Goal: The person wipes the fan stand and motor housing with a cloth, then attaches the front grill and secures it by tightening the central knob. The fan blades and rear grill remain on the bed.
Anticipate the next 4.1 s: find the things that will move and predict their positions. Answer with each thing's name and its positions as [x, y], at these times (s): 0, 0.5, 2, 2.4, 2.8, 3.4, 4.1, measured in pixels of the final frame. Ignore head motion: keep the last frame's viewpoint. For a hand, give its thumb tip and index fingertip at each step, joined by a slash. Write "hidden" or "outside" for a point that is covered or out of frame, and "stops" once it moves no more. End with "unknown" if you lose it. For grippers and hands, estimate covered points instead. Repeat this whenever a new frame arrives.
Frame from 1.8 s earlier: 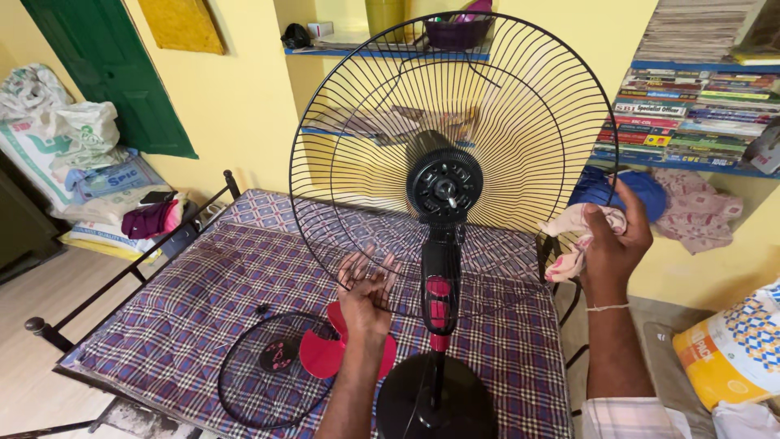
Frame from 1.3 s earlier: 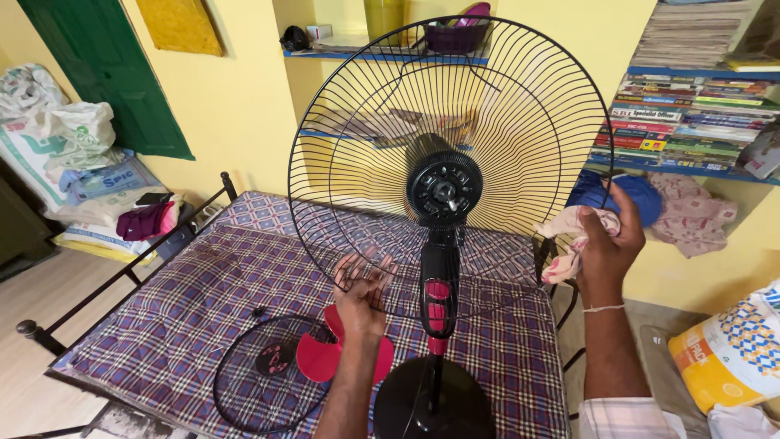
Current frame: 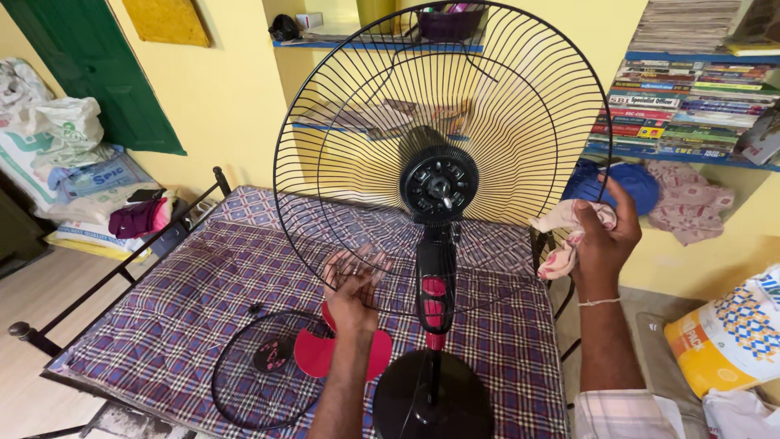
left hand: [363, 279]/[344, 252] [363, 276]/[345, 250] [348, 210]/[381, 186] [393, 200]/[397, 167] [376, 185]/[395, 159] [408, 186]/[413, 148] [414, 177]/[426, 147]
right hand: [579, 203]/[602, 180] [579, 203]/[602, 180] [578, 200]/[594, 185] [577, 201]/[595, 187] [575, 202]/[596, 189] [577, 205]/[597, 198] [580, 209]/[598, 205]

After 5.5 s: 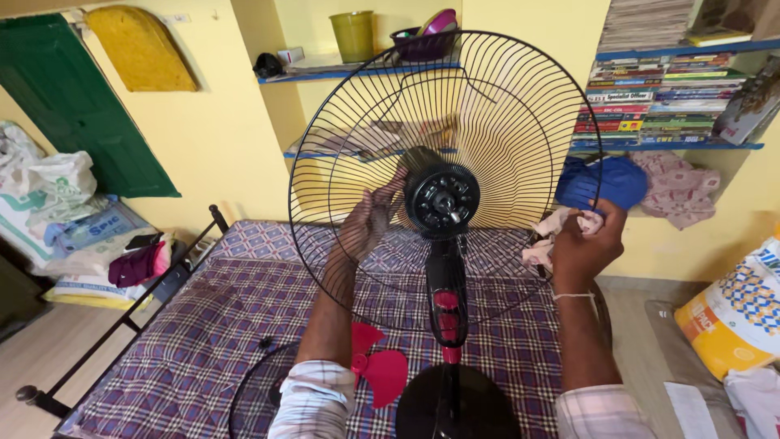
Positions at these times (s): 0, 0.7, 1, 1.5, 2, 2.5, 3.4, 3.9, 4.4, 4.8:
pink floral cloth: [556, 233] [557, 241] [562, 257] [451, 261] [432, 259] [432, 259] [497, 368] [503, 396] [511, 432] outside
large black wire fan grill: [444, 182] [436, 186] [437, 192] [430, 191] stops
left hand: [363, 189]/[402, 182] [381, 201]/[378, 172] [399, 216]/[400, 203] [415, 245]/[415, 224] [428, 242]/[422, 213] [423, 247]/[409, 209] [392, 279]/[383, 258] outside/[399, 412] outside [463, 351]/[456, 326]
right hand: [575, 211]/[593, 203] [568, 219]/[595, 210] [561, 236]/[584, 234] [431, 247]/[451, 210] [422, 228]/[439, 197] [420, 227]/[437, 197] [496, 321]/[502, 319] outside outside [532, 369]/[531, 351]

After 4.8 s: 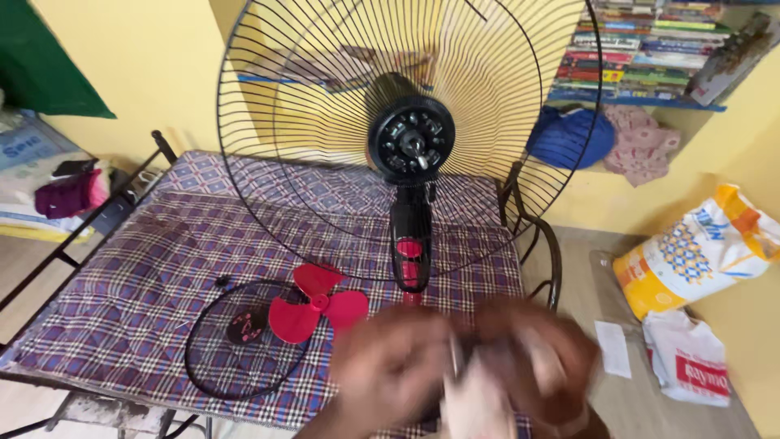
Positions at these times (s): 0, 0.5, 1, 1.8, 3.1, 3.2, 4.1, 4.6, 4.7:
pink floral cloth: [479, 400] [468, 260] [443, 254] [447, 251] [459, 252] [454, 254] [438, 265] [424, 261] [425, 260]
black plastic locking knob: [461, 354] [421, 235] [430, 232] [422, 228] [416, 219] [419, 223] [409, 227] [411, 242] [410, 243]
left hand: [435, 287]/[430, 261] [415, 236]/[412, 231] [435, 238]/[424, 229] [426, 233]/[423, 213] [416, 212]/[421, 216] [420, 219]/[424, 223] [408, 226]/[416, 213] [416, 235]/[405, 255] [415, 240]/[404, 257]
right hand: [503, 307]/[504, 289] [489, 222]/[499, 212] [443, 245]/[443, 205] [444, 248]/[452, 221] [461, 243]/[472, 225] [452, 247]/[459, 224] [440, 246]/[446, 224] [419, 258]/[426, 242] [418, 263]/[422, 246]

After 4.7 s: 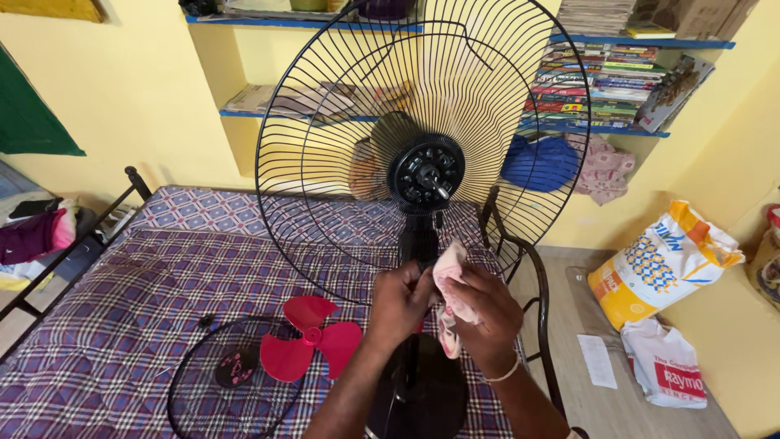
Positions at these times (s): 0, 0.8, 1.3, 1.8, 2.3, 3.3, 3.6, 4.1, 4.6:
pink floral cloth: [452, 293] [452, 307] [442, 305] [445, 310] [447, 313] [465, 321] [431, 303] [455, 333] [462, 329]
black plastic locking knob: [428, 276] [422, 276] [420, 279] [422, 282] [422, 284] [423, 288] [412, 280] [422, 288] [441, 283]
left hand: [432, 272]/[423, 291] [430, 272]/[440, 262] [427, 303]/[446, 248] [421, 277]/[436, 253] [422, 292]/[443, 271] [401, 282]/[424, 272] [402, 279]/[425, 270] [424, 286]/[435, 277] [440, 299]/[424, 266]
right hand: [443, 295]/[451, 280] [442, 298]/[454, 278] [431, 313]/[432, 296] [441, 319]/[439, 290] [442, 324]/[441, 281] [462, 322]/[463, 294] [432, 325]/[423, 290] [441, 322]/[452, 305] [440, 310]/[453, 257]

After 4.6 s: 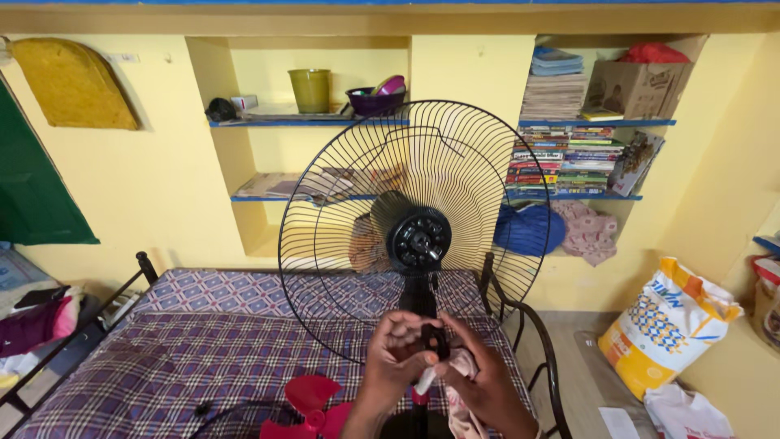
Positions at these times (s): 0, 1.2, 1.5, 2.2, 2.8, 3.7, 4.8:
pink floral cloth: [457, 385] [453, 306] [462, 317] [442, 299] [439, 291] [438, 284] [437, 274]
black plastic locking knob: [434, 341] [429, 256] [433, 256] [422, 246] [423, 242] stops
left hand: [434, 357]/[418, 325] [425, 262]/[419, 244] [430, 264]/[417, 243] [420, 257]/[406, 245] [415, 251]/[407, 245] [414, 254]/[406, 243] [413, 248]/[408, 238]
right hand: [435, 367]/[444, 317] [430, 285]/[463, 244] [452, 279]/[458, 260] [421, 276]/[436, 236] [423, 265]/[436, 231] [422, 262]/[435, 230] [418, 260]/[439, 240]

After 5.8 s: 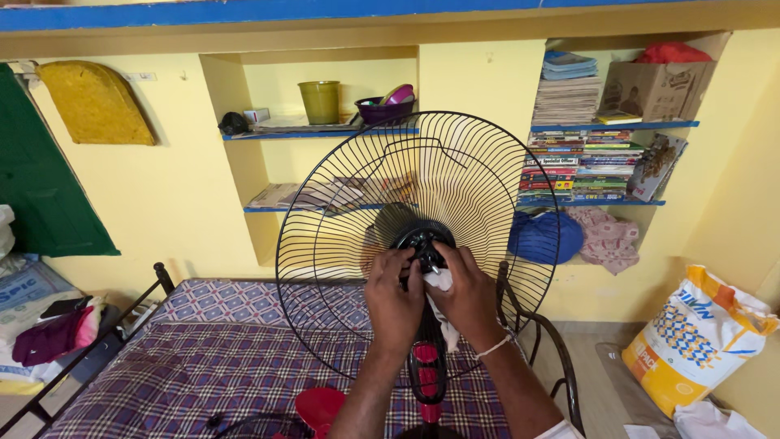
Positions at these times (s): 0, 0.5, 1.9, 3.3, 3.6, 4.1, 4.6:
right hand: [423, 280]/[437, 243] [426, 276]/[445, 256] [424, 280]/[445, 264] [428, 282]/[444, 247] [428, 279]/[444, 252] [429, 277]/[448, 241] [430, 282]/[441, 240]

